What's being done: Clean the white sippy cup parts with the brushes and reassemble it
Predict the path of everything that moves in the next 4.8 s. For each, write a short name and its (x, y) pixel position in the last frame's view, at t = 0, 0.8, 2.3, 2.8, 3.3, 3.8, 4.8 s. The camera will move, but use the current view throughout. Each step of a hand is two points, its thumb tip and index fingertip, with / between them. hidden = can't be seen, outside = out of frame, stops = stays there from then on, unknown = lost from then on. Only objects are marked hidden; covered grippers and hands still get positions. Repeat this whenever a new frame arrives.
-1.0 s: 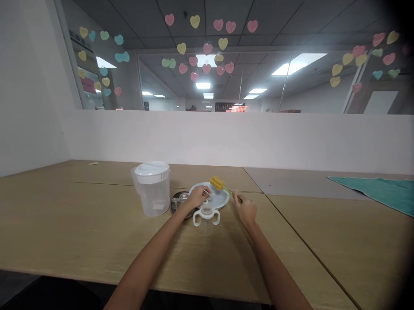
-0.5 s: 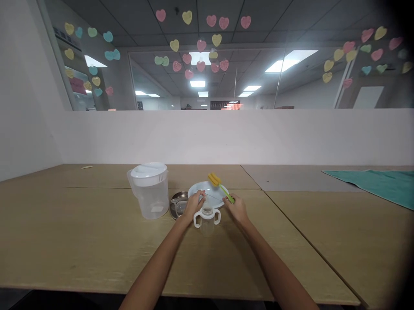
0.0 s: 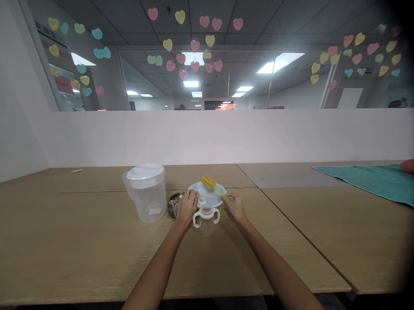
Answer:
yellow sponge brush with green handle: (216, 189) (228, 184) (208, 194) (209, 195) (213, 192) (214, 191) (216, 200)
clear plastic cup cap: (193, 196) (184, 197) (184, 196) (184, 198) (184, 200) (181, 197) (181, 197)
left hand: (197, 197)/(198, 196) (188, 198)/(189, 197) (190, 199)/(192, 198) (188, 198)/(189, 198) (185, 204)/(185, 205) (186, 210)/(186, 213) (188, 202)/(189, 205)
right hand: (221, 196)/(224, 198) (229, 191)/(231, 194) (219, 200)/(219, 201) (218, 202)/(219, 203) (223, 198)/(225, 199) (224, 197)/(226, 199) (223, 196)/(230, 204)

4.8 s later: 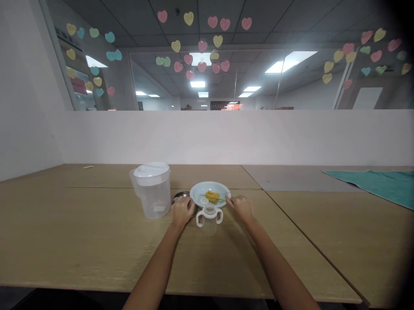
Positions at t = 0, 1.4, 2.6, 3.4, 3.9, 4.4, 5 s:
yellow sponge brush with green handle: (219, 200) (215, 195) (218, 190) stops
white sippy cup lid ring: (204, 201) (195, 196) (192, 205) (192, 206) (191, 210) stops
left hand: (192, 201)/(193, 203) (197, 200)/(192, 187) (193, 205)/(194, 206) (194, 206)/(191, 207) (193, 207)/(192, 206) (187, 202)/(187, 195) (218, 224)/(215, 204)
right hand: (227, 196)/(234, 205) (230, 192)/(236, 206) (235, 191)/(236, 205) stops

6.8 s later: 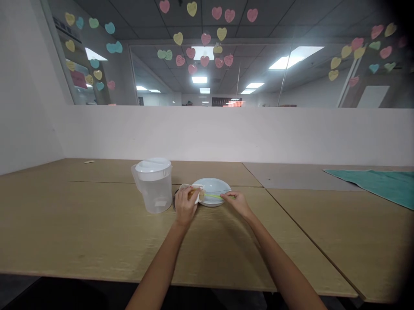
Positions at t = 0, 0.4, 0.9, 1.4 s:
yellow sponge brush with green handle: (207, 195) (215, 197) (213, 197) (239, 178)
left hand: (195, 197)/(201, 189) (187, 198)/(193, 187) (188, 198)/(192, 186) (185, 197)/(190, 186)
right hand: (220, 195)/(221, 198) (251, 182)/(249, 185) (230, 196)/(234, 206) (255, 190)/(251, 197)

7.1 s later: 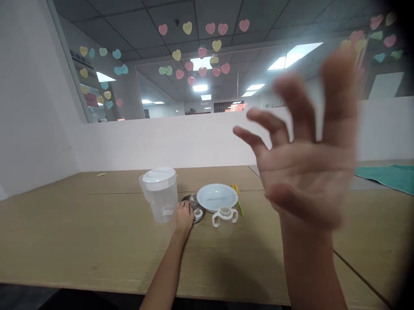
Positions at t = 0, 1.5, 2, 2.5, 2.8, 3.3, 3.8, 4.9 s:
white sippy cup lid ring: (198, 213) (201, 196) (210, 204) stops
thin wire straw brush: (217, 199) (227, 196) (222, 196) stops

